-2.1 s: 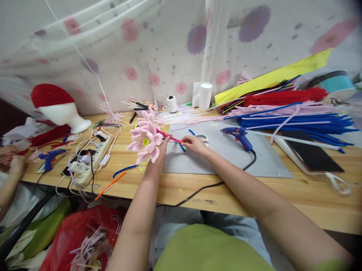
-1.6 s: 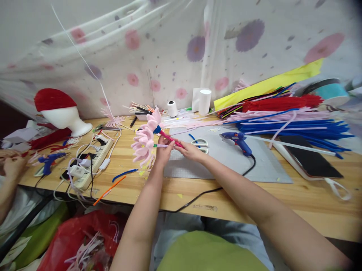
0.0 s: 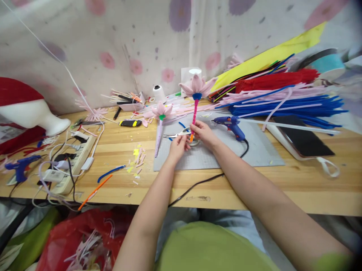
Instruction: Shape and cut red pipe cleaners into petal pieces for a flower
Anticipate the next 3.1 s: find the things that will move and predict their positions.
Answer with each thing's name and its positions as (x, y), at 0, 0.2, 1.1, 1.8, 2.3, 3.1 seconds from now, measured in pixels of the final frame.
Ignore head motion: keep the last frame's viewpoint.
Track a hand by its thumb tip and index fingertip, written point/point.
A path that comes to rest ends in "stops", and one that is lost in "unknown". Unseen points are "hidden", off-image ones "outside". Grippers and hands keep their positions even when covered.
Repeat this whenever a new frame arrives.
pink flower with magenta stem and blue base: (197, 97) (197, 97) (199, 97) (194, 105) (190, 108) (183, 113)
left hand: (187, 133)/(189, 136) (193, 135)/(194, 141) (191, 136)/(190, 139) (193, 142)/(191, 144) (164, 135)/(160, 134) (173, 127)/(175, 132)
right hand: (189, 125)/(192, 129) (188, 124)/(191, 128) (186, 124)/(184, 127) (184, 132)/(182, 128) unknown

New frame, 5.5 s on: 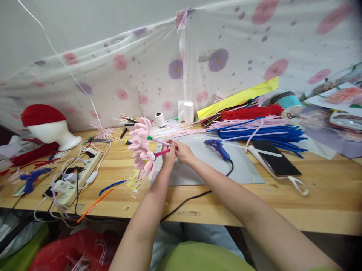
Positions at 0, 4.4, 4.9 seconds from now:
pink flower with magenta stem and blue base: (153, 157) (54, 133) hidden
short blue pipe cleaner piece: (170, 158) (170, 158) (178, 153)
left hand: (174, 141)/(173, 142) (136, 136)/(132, 136) (173, 154)/(178, 153)
right hand: (173, 147)/(173, 147) (187, 148)/(187, 145) (191, 143)/(192, 142)

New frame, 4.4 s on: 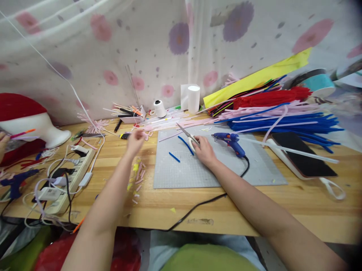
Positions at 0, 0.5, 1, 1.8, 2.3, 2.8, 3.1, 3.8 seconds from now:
short blue pipe cleaner piece: (174, 157) (181, 150) (173, 137) (164, 133) stops
short curved blue pipe cleaner piece: (186, 145) (186, 145) (175, 135) (168, 129) stops
thin pale pink strip: (170, 138) (170, 138) (170, 138) (170, 138) (170, 138) (183, 127) (177, 129) (180, 134)
left hand: (131, 132)/(127, 131) (177, 151)/(182, 149) (169, 139)/(171, 137) (180, 138)/(181, 136) (177, 136)/(175, 131) (181, 130)/(182, 131) (171, 126)/(171, 127) (178, 137)/(176, 137)
right hand: (192, 144)/(192, 140) (198, 137)/(198, 136) (198, 137)/(199, 136) (198, 140)/(199, 136) (198, 138)/(198, 136) (196, 140)/(197, 137) (196, 143)/(195, 140) (185, 133)/(184, 129)

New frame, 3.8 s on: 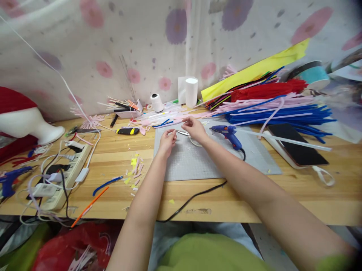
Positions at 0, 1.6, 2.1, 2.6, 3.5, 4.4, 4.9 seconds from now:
right hand: (183, 126)/(182, 122) (187, 138)/(185, 138) (188, 138)/(185, 138) (152, 136)/(151, 126) unknown

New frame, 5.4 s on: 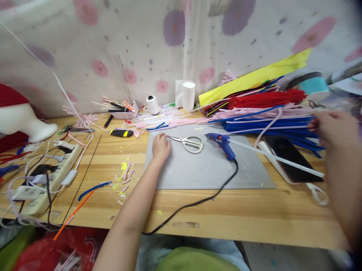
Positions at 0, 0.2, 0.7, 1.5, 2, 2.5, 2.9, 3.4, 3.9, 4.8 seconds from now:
long blue pipe cleaner: hidden hidden (250, 118) (198, 125) (214, 109) (203, 123) (216, 97) (217, 98) (214, 107) (214, 107)
bundle of red pipe cleaners: (266, 99) (266, 99) (266, 99) (266, 99) (264, 98) (270, 90) (284, 61) (269, 52) (158, 110) (143, 134)
left hand: (168, 141)/(169, 136) (174, 138)/(174, 140) (167, 139)/(168, 139) (181, 133)/(182, 133) (192, 121)/(193, 122) (182, 127)/(185, 127) (198, 112)/(200, 109) (204, 110)/(203, 105) (163, 114)/(169, 117) (156, 146)/(156, 146)
right hand: (312, 108)/(302, 111) (263, 114)/(259, 115) (252, 114)/(249, 115) (208, 117)/(206, 118) (250, 102)/(248, 95) (252, 95)/(257, 83) (265, 72)/(269, 54) (228, 87)/(233, 87) (167, 138)/(156, 136) (165, 164)/(165, 165)

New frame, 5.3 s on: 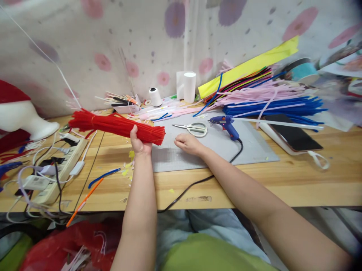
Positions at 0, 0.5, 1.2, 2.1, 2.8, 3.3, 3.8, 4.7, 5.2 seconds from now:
bundle of red pipe cleaners: (118, 126) (111, 134) (91, 123) (166, 115) (157, 119) (152, 121) (163, 112) (169, 114) (165, 116)
single red pipe cleaner: hidden hidden (165, 137) (177, 138) (153, 135) (137, 134) (145, 130) (149, 136) (152, 135)
left hand: (138, 125)/(142, 125) (126, 126)/(134, 122) (112, 127)/(118, 125) (165, 140)/(167, 128) unknown
right hand: (175, 142)/(182, 146) (186, 134)/(194, 140) (194, 126)/(194, 131) (194, 126)/(200, 133) (199, 127)/(205, 130) (197, 128)/(203, 130) (182, 135)/(185, 128) (177, 136)/(179, 132) (180, 127)/(187, 126)

